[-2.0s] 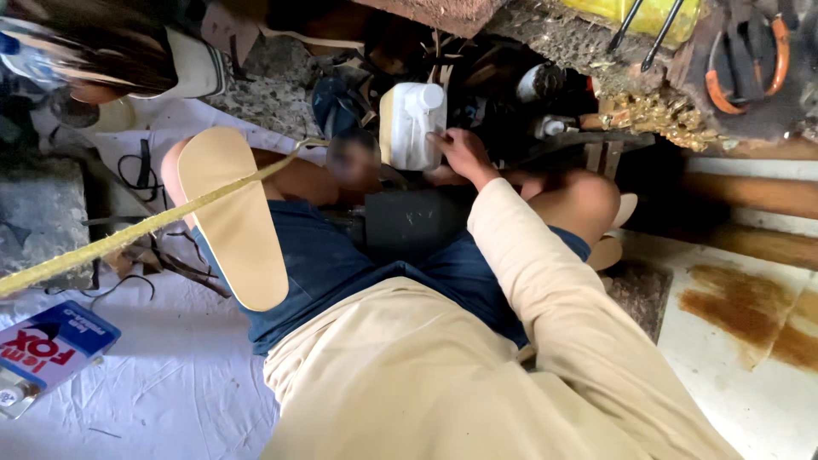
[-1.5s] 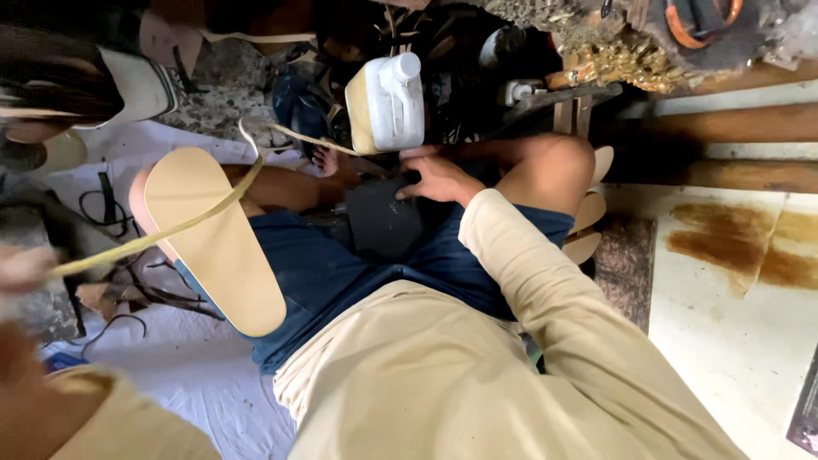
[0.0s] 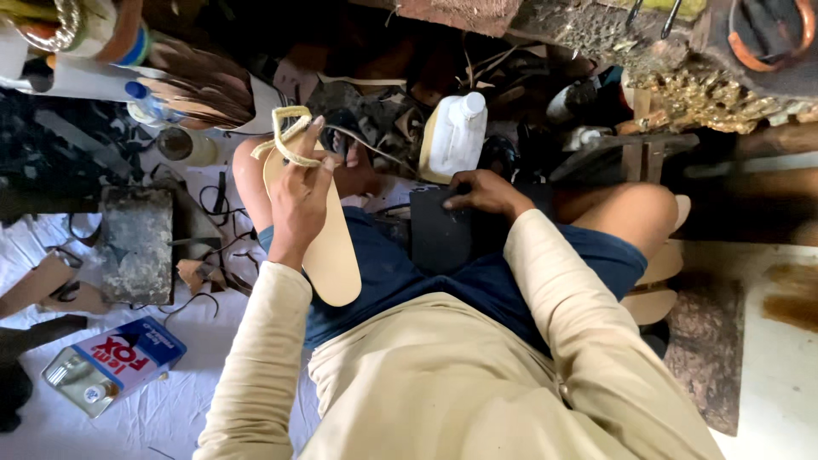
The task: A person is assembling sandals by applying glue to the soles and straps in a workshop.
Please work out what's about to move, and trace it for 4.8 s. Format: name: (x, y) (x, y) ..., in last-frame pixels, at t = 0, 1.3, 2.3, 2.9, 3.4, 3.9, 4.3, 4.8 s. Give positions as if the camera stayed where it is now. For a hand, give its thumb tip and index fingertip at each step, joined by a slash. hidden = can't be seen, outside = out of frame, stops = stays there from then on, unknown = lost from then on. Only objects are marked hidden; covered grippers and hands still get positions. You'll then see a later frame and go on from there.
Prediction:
beige sandal insole: (320, 230) (287, 160) (303, 216) (323, 249) (281, 229) stops
braided jute strip: (291, 143) (299, 113) (666, 104) (482, 125) (410, 134) (373, 159) (434, 200) (461, 196)
left hand: (327, 162)/(318, 123) (335, 131)/(321, 95) (334, 203)/(286, 160) (354, 232)/(309, 188) (382, 88)/(407, 94) (288, 44)/(317, 39) (445, 121)/(445, 129) (448, 113)/(469, 131)
right hand: (446, 205)/(448, 194) (404, 208)/(406, 201) (688, 154)/(693, 132) (542, 159)/(532, 153) (457, 195)/(447, 187) (444, 224)/(432, 220) (441, 97)/(433, 63) (480, 81)/(456, 81)

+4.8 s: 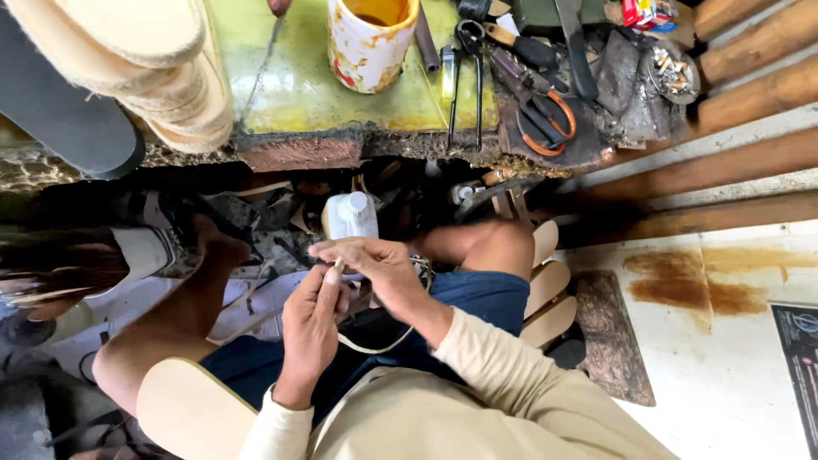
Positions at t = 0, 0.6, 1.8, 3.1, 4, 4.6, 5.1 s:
braided jute strip: (364, 348) (327, 286) (309, 302) (315, 304) (289, 300) (287, 280) (301, 270)
thin glue applicator stick: hidden hidden outside (476, 37) (356, 226) (365, 212) (338, 223)
left hand: (330, 273)/(355, 279) (272, 281)/(286, 271) (278, 268)/(282, 249) (292, 275)/(273, 264) (257, 267)/(274, 248) (267, 258)/(279, 240) (307, 282)/(304, 246)
right hand: (348, 250)/(328, 249) (443, 108)/(452, 105) outside (497, 51)/(499, 44) (365, 253)/(356, 248) (374, 241)/(370, 236) (365, 233)/(360, 228)

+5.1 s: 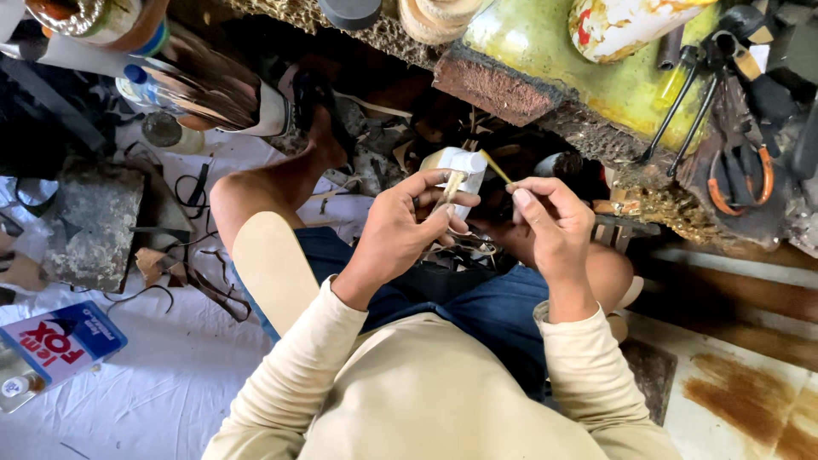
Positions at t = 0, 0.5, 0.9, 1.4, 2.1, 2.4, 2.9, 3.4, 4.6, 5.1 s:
braided jute strip: (449, 194) (463, 213) (464, 219) (427, 206) (409, 197) (411, 190) (406, 179) (460, 231) (500, 222) (496, 220)
thin glue applicator stick: (498, 170) (478, 167) (491, 169) (501, 141) (506, 211) (514, 205) (533, 202) (569, 227) (608, 279) (605, 274)
left hand: (450, 208)/(461, 174) (451, 231)/(465, 184) (456, 229)/(470, 203) (446, 177)/(465, 187) (298, 52)/(294, 83) (293, 49)/(298, 77) (265, 68)/(334, 36) (325, 116)/(423, 118) (434, 138)/(455, 105) (428, 135)/(459, 105)
right hand: (519, 191)/(515, 185) (486, 194)/(485, 191) (498, 200)/(492, 196) (497, 179)/(488, 177) (505, 243)/(503, 242) (512, 239)/(507, 239) (529, 239)/(524, 241) (563, 259)/(554, 259) (598, 307)/(588, 305) (595, 303)/(583, 301)

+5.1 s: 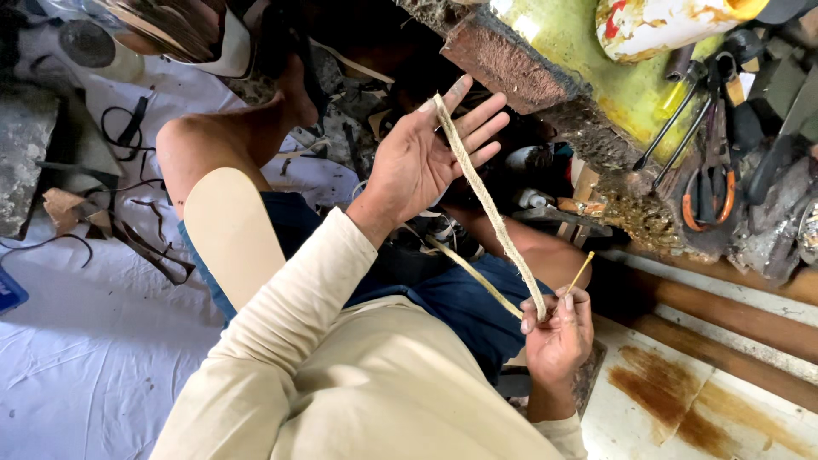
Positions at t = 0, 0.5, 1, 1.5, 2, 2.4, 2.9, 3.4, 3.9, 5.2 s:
braided jute strip: (488, 207) (499, 217) (488, 232) (499, 228) (499, 236) (491, 239) (483, 223) (484, 220) (479, 228) (476, 219)
thin glue applicator stick: (580, 272) (567, 272) (605, 246) (577, 203) (521, 192) (522, 192) (568, 200) (523, 237) (520, 248) (506, 228)
left hand: (437, 105)/(472, 76) (482, 157)/(501, 98) (505, 190)/(536, 177) (506, 231)/(508, 220) (501, 249)/(502, 231) (496, 253)/(509, 234) (492, 223)/(500, 220) (486, 220)/(503, 211) (482, 228)/(502, 207) (481, 225)/(488, 217)
right hand: (567, 300)/(555, 297) (557, 298)/(548, 294) (594, 269)/(592, 266) (575, 231)/(576, 224) (524, 227)/(535, 226) (524, 226)/(535, 224) (557, 230)/(558, 227) (532, 255)/(539, 245) (523, 264)/(531, 256) (518, 242)/(527, 237)

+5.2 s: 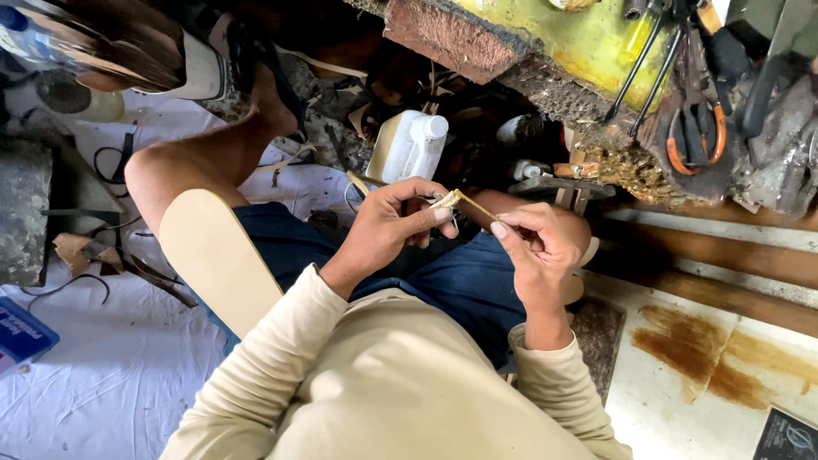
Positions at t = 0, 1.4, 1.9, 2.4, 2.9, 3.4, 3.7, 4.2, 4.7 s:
braided jute strip: (442, 204) (440, 205) (432, 199) (438, 195) (434, 198) (436, 198) (436, 197) (428, 197) (403, 194)
thin glue applicator stick: (479, 208) (477, 211) (469, 205) (467, 197) (463, 203) (464, 202) (467, 206) (553, 127) hidden
left hand: (448, 210)/(455, 201) (444, 211)/(449, 204) (435, 205)/(440, 196) (440, 203)/(445, 191) (439, 207)/(444, 195) (438, 206)/(443, 195) (439, 205)/(445, 195) (429, 210)/(433, 191) (413, 183)/(420, 178)
right hand: (493, 220)/(502, 215) (494, 223)/(503, 217) (488, 221)/(495, 215) (483, 219)/(489, 213) (472, 217)/(480, 209) (478, 218)/(487, 211) (482, 223)/(490, 217) (558, 160)/(554, 160) (594, 34)/(604, 41)

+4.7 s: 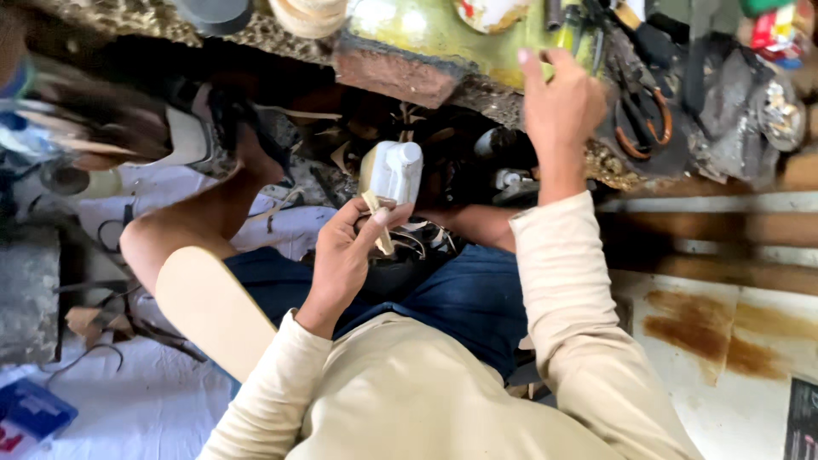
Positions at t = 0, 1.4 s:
beige sandal insole: (215, 313) (225, 326)
braided jute strip: (378, 221) (394, 237)
left hand: (386, 209)/(393, 204) (182, 243)/(75, 219)
right hand: (530, 51)/(542, 56) (398, 248)/(388, 244)

